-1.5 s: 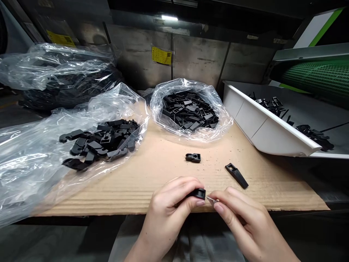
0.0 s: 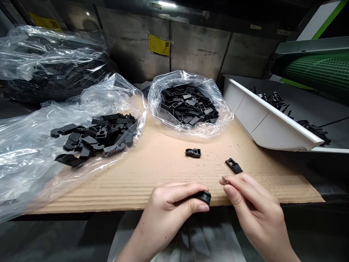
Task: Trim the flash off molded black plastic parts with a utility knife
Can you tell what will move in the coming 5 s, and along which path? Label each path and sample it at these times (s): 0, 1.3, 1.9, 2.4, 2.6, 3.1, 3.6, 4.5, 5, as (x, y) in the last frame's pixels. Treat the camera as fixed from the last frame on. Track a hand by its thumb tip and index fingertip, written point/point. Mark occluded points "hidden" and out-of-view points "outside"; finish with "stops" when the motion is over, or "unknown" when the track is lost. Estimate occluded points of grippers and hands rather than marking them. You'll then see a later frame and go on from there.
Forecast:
utility knife: (225, 181) (217, 199) (219, 197) (217, 204) (218, 247) (241, 184) (235, 184) (211, 190) (221, 180)
black plastic hooked clip: (193, 153) (193, 153) (193, 153) (193, 153) (193, 153) (193, 153) (193, 153) (198, 185) (196, 187)
left hand: (207, 203)/(213, 197) (192, 196)/(203, 173) (194, 198)/(204, 175) (194, 201)/(203, 175) (196, 201)/(204, 174) (199, 202)/(205, 181) (130, 109)/(131, 98) (195, 190)/(204, 182) (193, 192)/(204, 181)
right hand: (226, 189)/(218, 189) (218, 198)/(227, 224) (218, 198)/(227, 224) (217, 203)/(221, 224) (219, 237)/outside (222, 179)/(225, 191) (223, 183)/(223, 194) (219, 198)/(204, 190) (222, 191)/(213, 182)

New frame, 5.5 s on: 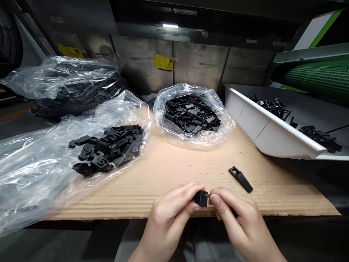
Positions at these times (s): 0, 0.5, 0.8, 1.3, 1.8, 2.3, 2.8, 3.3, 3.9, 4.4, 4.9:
utility knife: (209, 196) (204, 230) (214, 189) (219, 199) (205, 193) (207, 197) (207, 198) (212, 215) (213, 202) (212, 203) (228, 194)
black plastic hooked clip: (201, 198) (198, 191) (199, 194) (196, 184) (193, 194) (196, 198) (197, 199) (202, 208) (199, 199) (199, 201) (199, 205)
left hand: (195, 204)/(206, 187) (195, 196)/(204, 183) (199, 199)/(209, 186) (194, 195)/(199, 196) (195, 196)/(206, 190) (195, 200)/(207, 195) (195, 201)/(208, 196) (197, 208)/(213, 205) (200, 202)/(208, 196) (204, 207)/(211, 202) (201, 207)/(213, 204)
right hand: (213, 197)/(210, 211) (206, 224)/(214, 247) (204, 186)/(209, 200) (225, 206)/(214, 202) (212, 202)/(203, 199) (215, 205)/(208, 209) (215, 206)/(207, 209) (213, 216)/(220, 242) (220, 212)/(207, 199) (218, 210)/(209, 202) (233, 203)/(220, 194)

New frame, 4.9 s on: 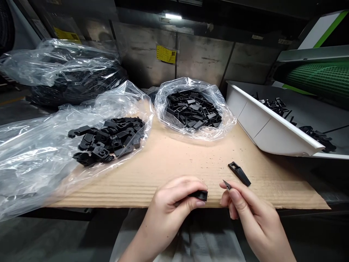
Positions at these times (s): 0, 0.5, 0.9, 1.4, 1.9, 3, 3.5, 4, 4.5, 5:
utility knife: (228, 186) (214, 198) (213, 201) (226, 201) (249, 205) (218, 183) (214, 183) (233, 166) (234, 162) (222, 187)
black plastic hooked clip: (200, 195) (203, 198) (205, 201) (204, 203) (111, 155) hidden hidden hidden hidden hidden
long tapered black plastic lever: (239, 174) (239, 174) (239, 174) (239, 174) (239, 174) (204, 180) (205, 180) (207, 182) (205, 183) (210, 185)
left hand: (201, 198)/(213, 195) (193, 196)/(208, 193) (193, 198)/(210, 195) (198, 205)/(213, 194) (134, 145)/(135, 135) (204, 185)/(211, 176) (206, 186)/(209, 175) (205, 188)/(211, 177) (203, 188)/(211, 181) (208, 189)/(212, 185)
right hand: (232, 194)/(220, 186) (221, 206)/(213, 206) (214, 206)/(217, 227) (213, 204)/(212, 200) (235, 197)/(234, 183) (224, 191)/(213, 182) (219, 189)/(212, 185) (233, 176)/(228, 175) (224, 164)/(221, 160) (229, 193)/(221, 194)

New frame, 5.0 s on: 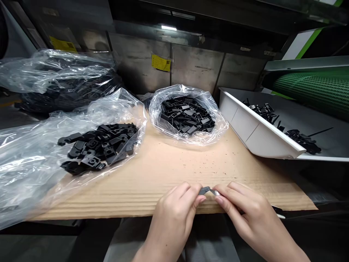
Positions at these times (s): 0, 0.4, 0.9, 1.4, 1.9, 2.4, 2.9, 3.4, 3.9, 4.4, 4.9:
utility knife: (215, 193) (219, 184) (220, 197) (206, 200) (211, 197) (204, 199) (240, 206) (206, 216) (207, 192) (207, 192) (205, 194)
long tapered black plastic lever: (203, 191) (199, 191) (192, 193) (194, 195) (195, 196) (194, 197) (202, 199) (191, 183) (195, 186) (196, 189) (198, 192)
left hand: (200, 194)/(205, 191) (194, 192)/(203, 189) (187, 183)/(190, 195) (190, 188)/(190, 206) (190, 187)/(189, 208) (190, 188)/(189, 208) (195, 192)/(200, 192) (194, 182)/(192, 166) (192, 186)/(200, 192) (193, 188)/(202, 189) (194, 190)/(205, 194)
right hand: (221, 198)/(214, 200) (224, 190)/(218, 187) (227, 205)/(221, 202) (220, 201)/(211, 202) (220, 202)/(223, 212) (226, 207)/(215, 212) (218, 200)/(217, 208) (200, 213)/(192, 203) (211, 201)/(202, 190) (213, 199)/(203, 194) (212, 202)/(204, 200)

